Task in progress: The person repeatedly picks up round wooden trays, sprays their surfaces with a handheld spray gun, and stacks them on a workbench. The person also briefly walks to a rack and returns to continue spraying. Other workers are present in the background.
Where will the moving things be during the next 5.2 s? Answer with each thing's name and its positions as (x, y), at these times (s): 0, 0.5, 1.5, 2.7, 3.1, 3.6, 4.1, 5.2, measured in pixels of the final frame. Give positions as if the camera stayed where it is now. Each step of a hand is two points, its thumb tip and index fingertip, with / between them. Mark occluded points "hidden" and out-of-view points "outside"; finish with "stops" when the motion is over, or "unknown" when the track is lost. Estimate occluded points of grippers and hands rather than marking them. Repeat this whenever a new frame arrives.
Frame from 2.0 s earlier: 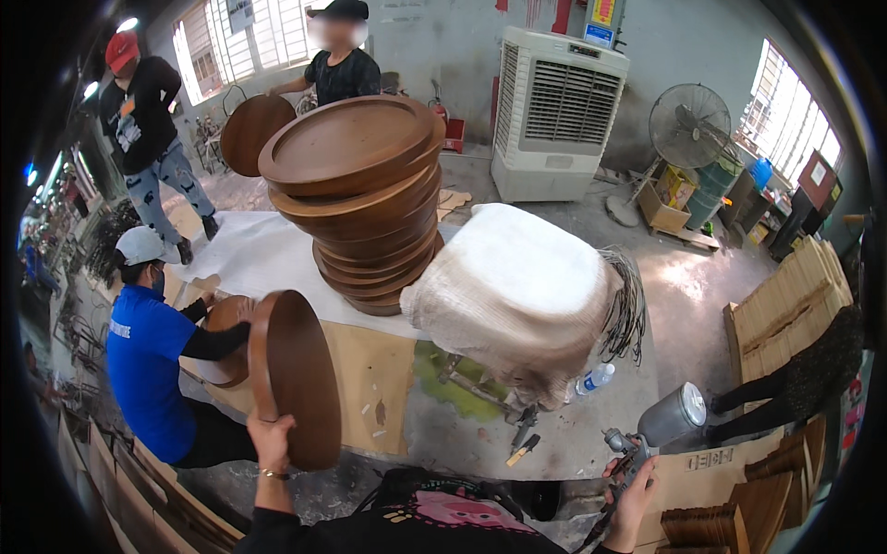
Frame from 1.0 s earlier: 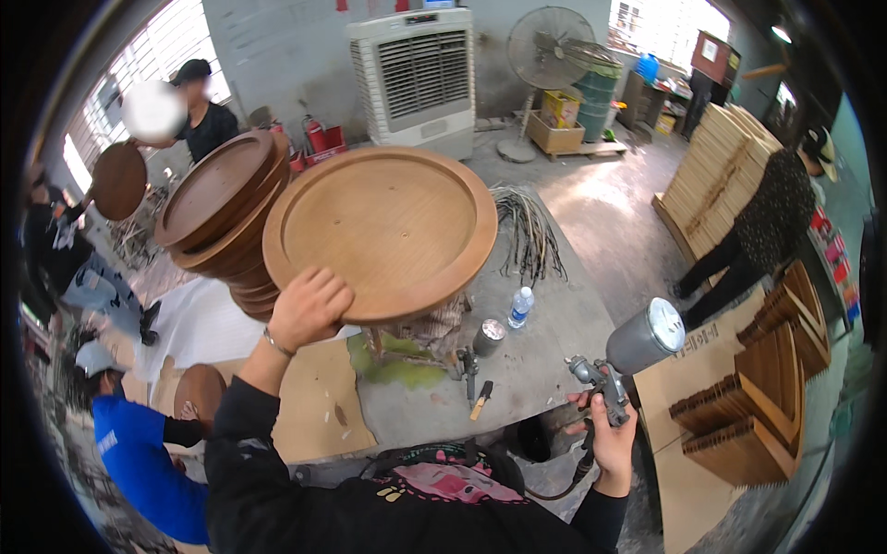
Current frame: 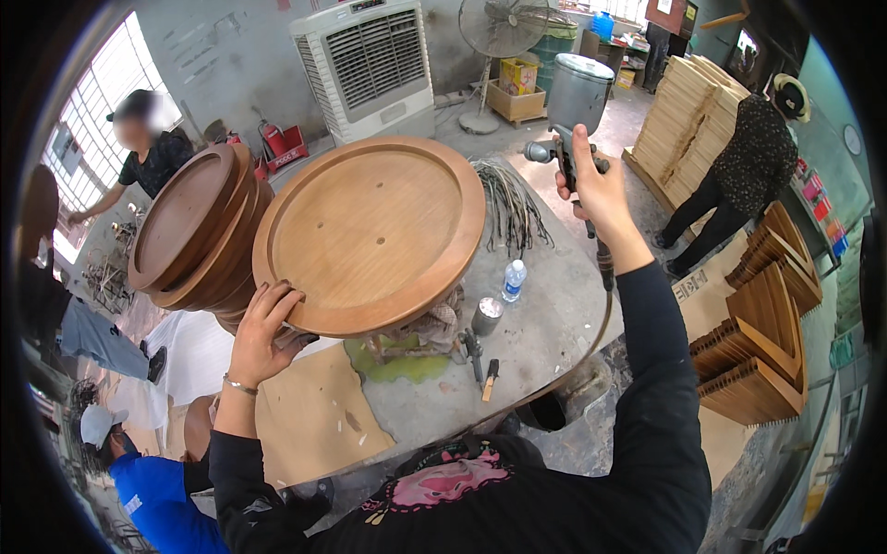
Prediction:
metal spray gun with paint cup: (572, 125) (607, 203) (591, 202) (579, 217) (536, 284) (539, 265) (554, 241) (560, 253)
round wooden tray: (369, 235) (366, 233) (359, 235) (347, 230) stops
left hand: (304, 341)/(300, 295) (347, 336)/(333, 299) (338, 333)/(315, 288) (318, 323)/(283, 258) (360, 319)/(316, 267) (347, 320)/(294, 264) (320, 327)/(284, 269) (326, 329)/(273, 268)
right hand: (574, 127)/(553, 151) (627, 209)/(585, 220) (607, 214)/(571, 229) (580, 244)/(558, 254) (570, 315)/(525, 302) (566, 292)/(522, 280) (569, 275)/(533, 272) (579, 290)/(536, 274)

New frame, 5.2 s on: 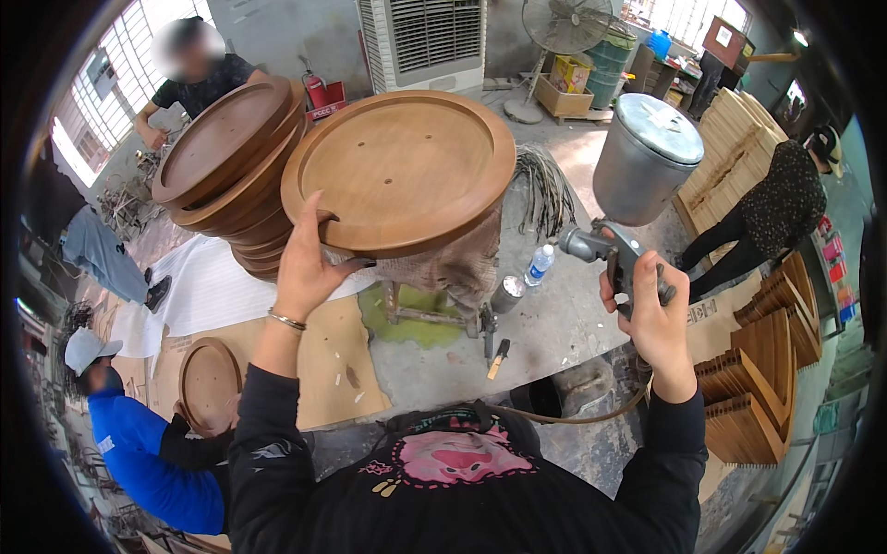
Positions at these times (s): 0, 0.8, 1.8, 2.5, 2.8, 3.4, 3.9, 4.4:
metal spray gun with paint cup: (626, 216) (596, 239) (598, 247) (637, 250) (621, 250) (609, 256) (604, 255) (603, 251)
left hand: (359, 264)/(320, 189) (405, 265)/(384, 192) (411, 255)/(386, 189) (394, 259)/(368, 181) (418, 256)/(383, 187) (421, 265)/(404, 193) (409, 263)/(384, 191) (410, 260)/(395, 188)
right hand: (645, 249)/(596, 236) (641, 272)/(575, 261) (641, 282)/(578, 270) (675, 298)/(608, 270) (654, 286)/(595, 271) (642, 315)/(585, 275) (626, 309)/(581, 274) (625, 296)/(580, 267)

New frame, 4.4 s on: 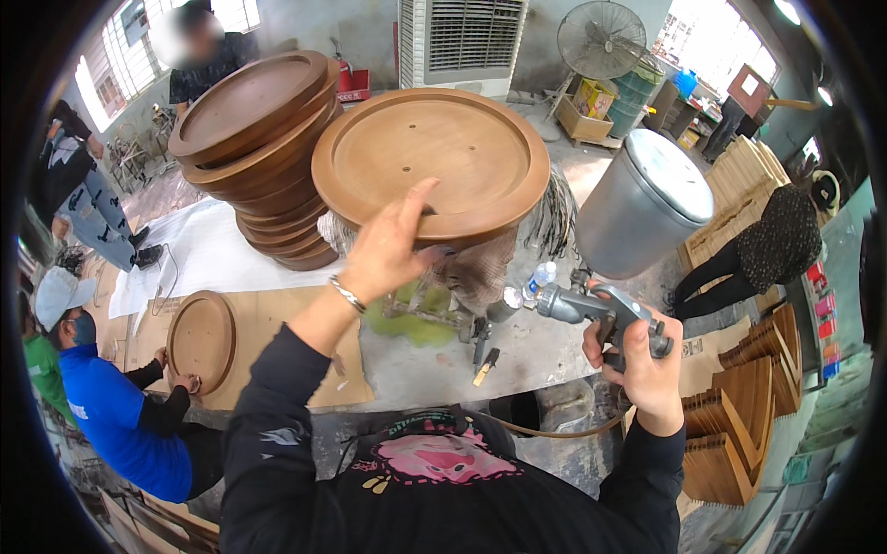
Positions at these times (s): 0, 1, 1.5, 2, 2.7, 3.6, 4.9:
metal spray gun with paint cup: (621, 271) (614, 325) (624, 343) (591, 330) (564, 336) (535, 332) (449, 318)
round wooden tray: (430, 163) (431, 171) (421, 204) (402, 207) (228, 87) (223, 100) (221, 112)
left hand: (425, 255)/(423, 181) (356, 193)/(341, 184) (359, 253)/(354, 240) (353, 271)/(320, 244) (173, 148)/(170, 139) (183, 130)/(187, 131) (333, 402)/(334, 401)
right hand: (639, 314)/(595, 284) (615, 353)/(596, 348) (622, 355)/(605, 364) (593, 344)/(577, 363) (558, 348)/(543, 354) (526, 346)/(513, 352) (454, 358)/(466, 363)

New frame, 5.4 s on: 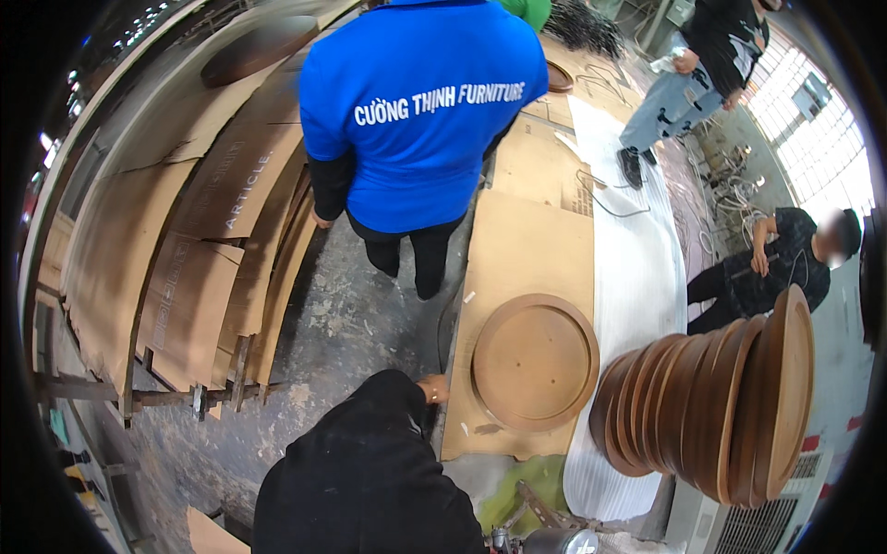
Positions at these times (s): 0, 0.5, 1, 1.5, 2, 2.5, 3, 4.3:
metal spray gun with paint cup: (543, 543) (531, 520) (481, 537) (444, 536) outside outside outside outside
round wooden tray: (535, 361) (535, 361) (535, 361) (535, 362) (534, 362) (534, 362) (516, 363) (603, 552)
left hand: (449, 394)/(441, 390) (439, 374)/(419, 368) (471, 381)/(452, 358) (476, 378)/(457, 368) (475, 374)/(459, 350) (490, 369)/(466, 348) (475, 361)/(470, 355) outside
right hand: (500, 550)/(498, 548) (496, 532)/(501, 534) (463, 535)/(453, 539) (424, 534)/(445, 539) outside outside outside outside

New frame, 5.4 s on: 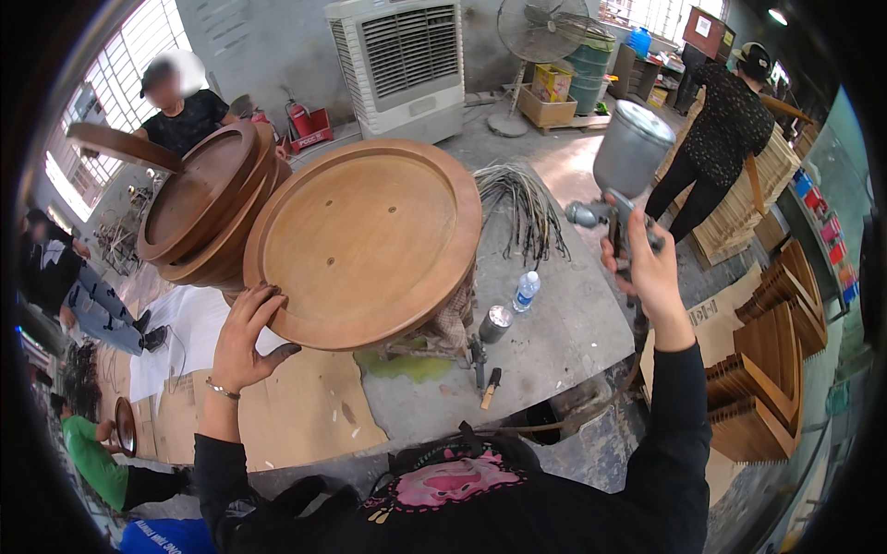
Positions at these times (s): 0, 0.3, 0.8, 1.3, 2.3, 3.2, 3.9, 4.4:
metal spray gun with paint cup: (621, 191) (624, 187) (659, 229) (621, 279) (624, 241) (616, 244) (593, 292) (607, 267)
left hand: (292, 351)/(282, 299) (298, 350)/(284, 305) (329, 335)/(312, 286) (347, 334)/(317, 276) (311, 330)/(283, 266) (320, 331)/(287, 270) (327, 330)/(290, 260) (313, 327)/(287, 258)
right hand: (633, 206)/(605, 205) (633, 204)/(603, 206) (687, 258)/(638, 237) (670, 321)/(603, 291) (630, 280)/(597, 264) (626, 272)/(590, 264) (579, 347)/(570, 313) (578, 328)/(578, 294)

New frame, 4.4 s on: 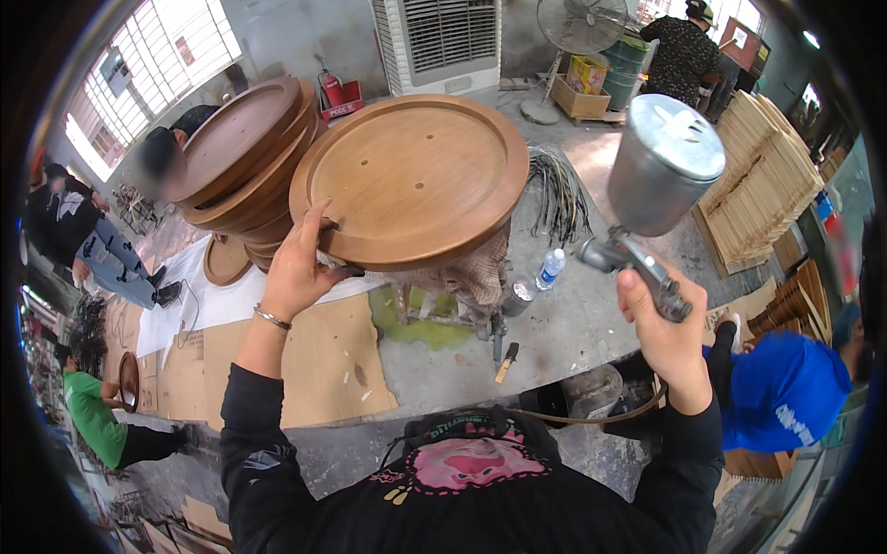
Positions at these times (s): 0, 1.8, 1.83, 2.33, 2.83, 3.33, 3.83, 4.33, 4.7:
metal spray gun with paint cup: (646, 224) (607, 261) (603, 265) (607, 269) (622, 271) (623, 269) (617, 266) (611, 266) (601, 256)
left hand: (343, 272)/(327, 199) (399, 268)/(367, 194) (405, 270)/(377, 195) (422, 273)/(399, 199) (418, 268)/(390, 196) (405, 266)/(381, 197) (399, 267)/(371, 199) (397, 265)/(365, 201) (413, 264)/(386, 198)
right hand: (617, 277)/(616, 250) (631, 296)/(592, 280) (631, 303)/(587, 287) (634, 314)/(586, 296) (648, 314)/(596, 291) (641, 311)/(594, 286) (642, 307)/(591, 283) (637, 304)/(586, 281) (618, 299)/(577, 279)

